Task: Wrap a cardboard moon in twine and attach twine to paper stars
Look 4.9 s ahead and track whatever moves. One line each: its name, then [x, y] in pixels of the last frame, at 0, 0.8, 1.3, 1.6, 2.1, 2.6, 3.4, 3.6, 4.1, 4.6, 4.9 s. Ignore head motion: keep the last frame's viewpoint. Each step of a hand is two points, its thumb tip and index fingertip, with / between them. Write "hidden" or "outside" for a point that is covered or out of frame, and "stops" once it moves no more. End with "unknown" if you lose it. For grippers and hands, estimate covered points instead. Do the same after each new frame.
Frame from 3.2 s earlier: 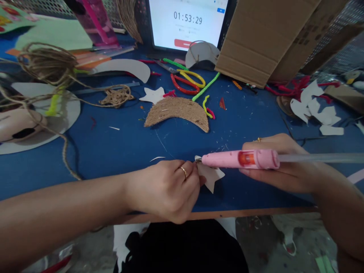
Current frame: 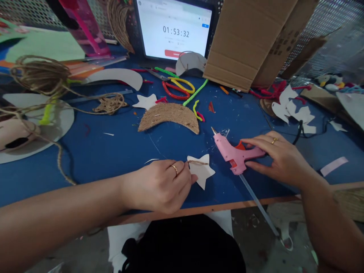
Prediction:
pink hot glue gun: [234, 155] [238, 117] stops
brown jute twine strand: [192, 162] [191, 162] [191, 160] [192, 160] [198, 158] [198, 157] [201, 158] [201, 158] [190, 159] [189, 160] [188, 156]
left hand: [197, 178]/[190, 177] [194, 178]/[190, 175] [194, 177]/[189, 176] [190, 176]/[192, 175] [192, 169]/[188, 170] [192, 170]/[187, 169] [190, 167]/[188, 169] [190, 166]/[189, 168] [176, 161]/[177, 169] [181, 159]/[178, 165] [182, 152]/[179, 157]
right hand: [245, 159]/[241, 144] [247, 137]/[249, 130] [207, 157]/[203, 160] [210, 155]/[204, 159] [209, 153]/[205, 156] [208, 154]/[204, 157] [209, 163]/[203, 164] [209, 164]/[204, 163] [213, 164]/[202, 160] [208, 165]/[200, 160] [208, 164]/[198, 160]

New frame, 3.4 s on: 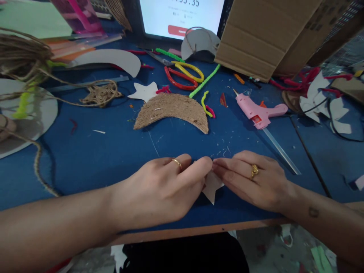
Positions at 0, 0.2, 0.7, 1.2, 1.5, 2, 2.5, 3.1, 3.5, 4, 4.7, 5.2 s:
brown jute twine strand: [213, 165] [212, 166] [199, 167] [197, 168] [196, 163] [195, 162] [200, 164] [199, 162] [199, 162] [198, 163] [203, 166] [203, 166]
left hand: [199, 178]/[196, 179] [200, 178]/[198, 179] [182, 171]/[182, 178] [189, 168]/[184, 173] [189, 159]/[185, 163] [189, 158]/[184, 162] [188, 167]/[196, 162] [190, 168]/[195, 165] [189, 167]/[193, 165] [191, 169]/[191, 168] [190, 167]/[195, 165] [195, 175]/[194, 171]
right hand: [222, 172]/[215, 173] [222, 173]/[215, 171] [228, 175]/[213, 167] [221, 174]/[210, 168] [220, 173]/[209, 167] [219, 174]/[207, 166] [219, 173]/[208, 166] [218, 175]/[204, 164] [220, 172]/[204, 161] [219, 170]/[203, 164] [225, 171]/[211, 161] [222, 172]/[210, 166]

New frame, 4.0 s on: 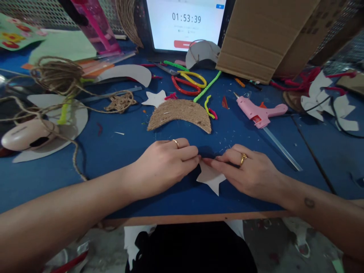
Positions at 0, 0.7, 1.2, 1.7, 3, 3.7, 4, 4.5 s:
left hand: [196, 162]/[196, 163] [195, 161]/[200, 160] [200, 168]/[199, 165] [200, 167]/[199, 165] [186, 162]/[189, 162] [200, 191]/[202, 159] [200, 182]/[208, 153] [195, 181]/[204, 153]
right hand: [221, 165]/[206, 159] [226, 164]/[213, 156] [224, 166]/[213, 161] [231, 162]/[219, 160] [216, 191]/[213, 162] [214, 192]/[218, 162] [208, 194]/[218, 160] [206, 193]/[216, 165]

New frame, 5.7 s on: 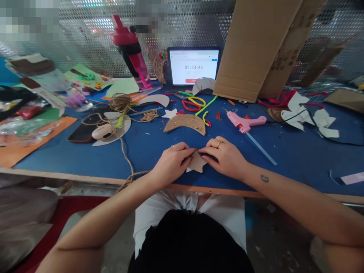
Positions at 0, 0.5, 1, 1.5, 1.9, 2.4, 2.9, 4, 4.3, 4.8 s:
pink hot glue gun: [243, 123] [243, 123] [243, 123] [243, 123] [243, 123] [243, 123] [243, 123] [243, 123] [242, 122] [247, 115]
left hand: [191, 156]/[197, 152] [193, 155]/[197, 156] [193, 157]/[193, 158] [192, 156]/[194, 158] [191, 156]/[194, 158] [192, 158]/[196, 158] [190, 150]/[196, 150] [196, 143]/[199, 145] stops
right hand: [203, 156]/[199, 153] [203, 156]/[200, 154] [203, 156]/[198, 150] [203, 156]/[199, 153] [203, 156]/[198, 151] [203, 157]/[196, 151] [202, 156]/[196, 150] [237, 133]/[234, 130] [261, 127]/[248, 116] [250, 123]/[246, 117]

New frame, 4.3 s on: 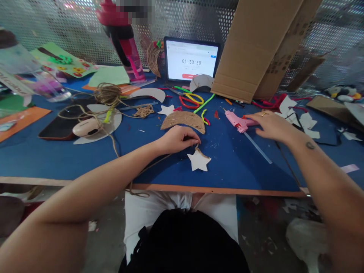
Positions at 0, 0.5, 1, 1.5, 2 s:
pink hot glue gun: [239, 122] [244, 116] [238, 150] [229, 153] [229, 155]
right hand: [257, 127]/[244, 117] [248, 123]/[243, 117] [235, 155]/[235, 157] [229, 157]/[228, 155] [228, 156]/[230, 156]

